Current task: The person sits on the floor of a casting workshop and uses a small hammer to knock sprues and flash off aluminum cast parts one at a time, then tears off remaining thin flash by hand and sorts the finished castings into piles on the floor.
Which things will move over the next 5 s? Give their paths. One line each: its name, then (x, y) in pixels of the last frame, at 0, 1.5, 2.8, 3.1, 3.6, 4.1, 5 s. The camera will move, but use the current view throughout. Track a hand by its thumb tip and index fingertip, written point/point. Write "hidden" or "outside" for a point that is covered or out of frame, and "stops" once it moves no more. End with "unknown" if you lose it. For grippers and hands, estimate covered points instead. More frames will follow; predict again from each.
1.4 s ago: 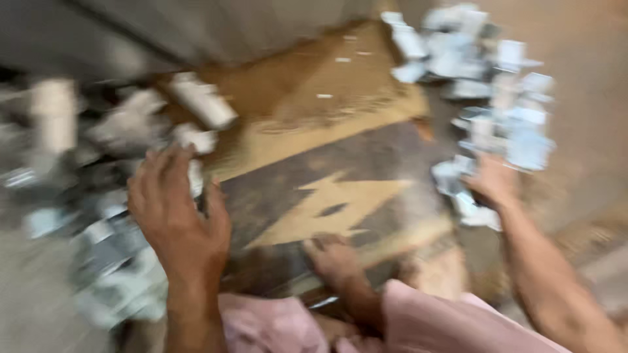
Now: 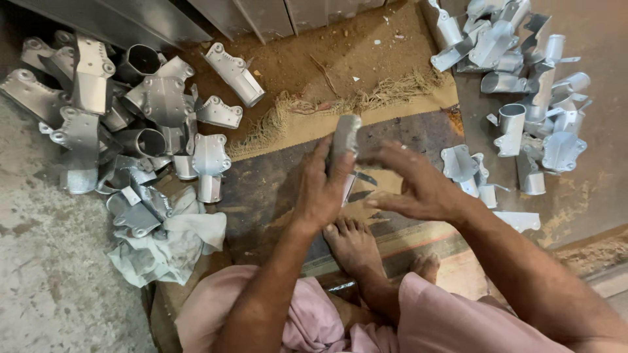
silver metal bracket with tube socket: (343, 155) (196, 184) stops
silver metal bracket with tube socket: (460, 168) (351, 175) (361, 191) (348, 186) (226, 147) (166, 169) (166, 169)
silver metal bracket with tube socket: (485, 184) (485, 184) (485, 184) (485, 184) (485, 184) (411, 152) (365, 176)
left hand: (351, 156)/(342, 138) (336, 147)/(345, 145) (360, 172)/(360, 145) (348, 165)/(345, 144) (237, 153)/(213, 124) (337, 151)/(323, 136) (358, 161)/(351, 135)
right hand: (376, 196)/(365, 160) (386, 148)/(382, 137) (380, 171)/(374, 166) (374, 172)/(368, 153) (494, 150)/(502, 144) (421, 145)/(420, 148) (384, 156)/(376, 148)

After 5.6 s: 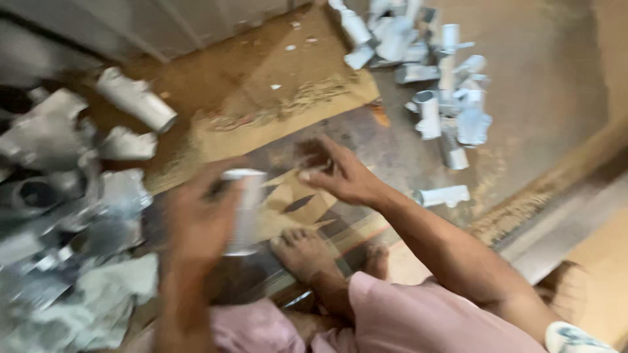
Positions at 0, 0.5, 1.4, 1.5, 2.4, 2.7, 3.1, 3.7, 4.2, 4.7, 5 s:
silver metal bracket with tube socket: (243, 211) (170, 233) outside stops
silver metal bracket with tube socket: (428, 115) (424, 114) (313, 188) (294, 169) (315, 169) (302, 196) (154, 170) (56, 216) outside stops
silver metal bracket with tube socket: (443, 196) (443, 196) (443, 196) (443, 196) (443, 196) (443, 196) (443, 196) (426, 183) (261, 165) (276, 163) (302, 194)
right hand: (309, 168)/(311, 145) (404, 126)/(439, 100) (331, 153)/(309, 165) (333, 147)/(310, 138) (318, 156)/(313, 148) (318, 179)/(316, 174) (353, 152)/(358, 132) (415, 164)/(437, 153) (296, 164)/(302, 121) (309, 183)/(298, 166) (314, 171)/(310, 165)

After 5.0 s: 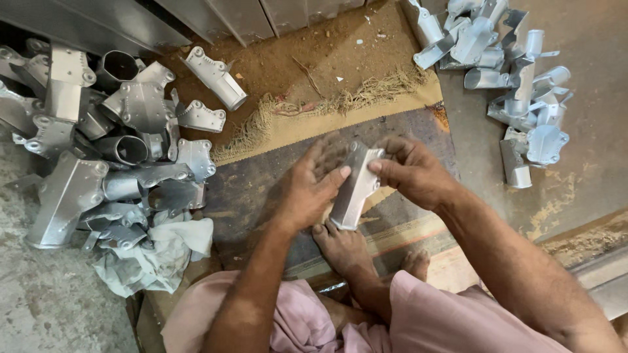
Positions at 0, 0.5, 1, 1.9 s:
silver metal bracket with tube socket: (355, 185) (203, 146) (142, 117) (142, 117)
silver metal bracket with tube socket: (520, 88) (520, 88) (532, 75) (359, 142)
left hand: (349, 173)/(342, 140) (222, 157)/(199, 137) (174, 131)/(132, 123) (350, 178)/(334, 133)
right hand: (373, 164)/(369, 158) (383, 111)/(386, 89) (471, 59)/(497, 56) (374, 159)/(373, 129)

